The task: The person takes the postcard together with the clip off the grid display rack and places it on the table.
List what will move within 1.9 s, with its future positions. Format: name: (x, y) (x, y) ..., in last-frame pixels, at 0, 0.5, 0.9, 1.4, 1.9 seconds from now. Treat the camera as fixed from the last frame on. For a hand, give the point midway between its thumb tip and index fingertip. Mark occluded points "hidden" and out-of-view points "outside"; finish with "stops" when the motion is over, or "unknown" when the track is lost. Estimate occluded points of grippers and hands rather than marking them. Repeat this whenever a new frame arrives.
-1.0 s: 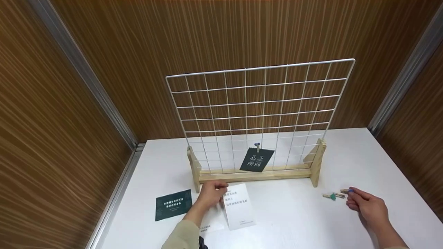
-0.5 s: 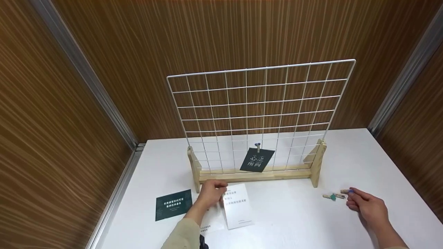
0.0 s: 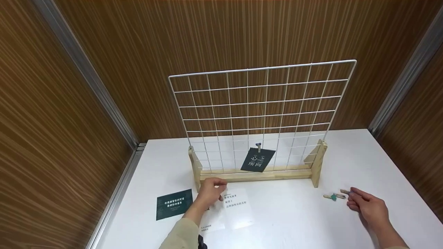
left hand: (230, 182) (231, 176) (236, 166) (243, 154) (252, 146)
right hand: (355, 191) (356, 189) (350, 178) (333, 158) (301, 146)

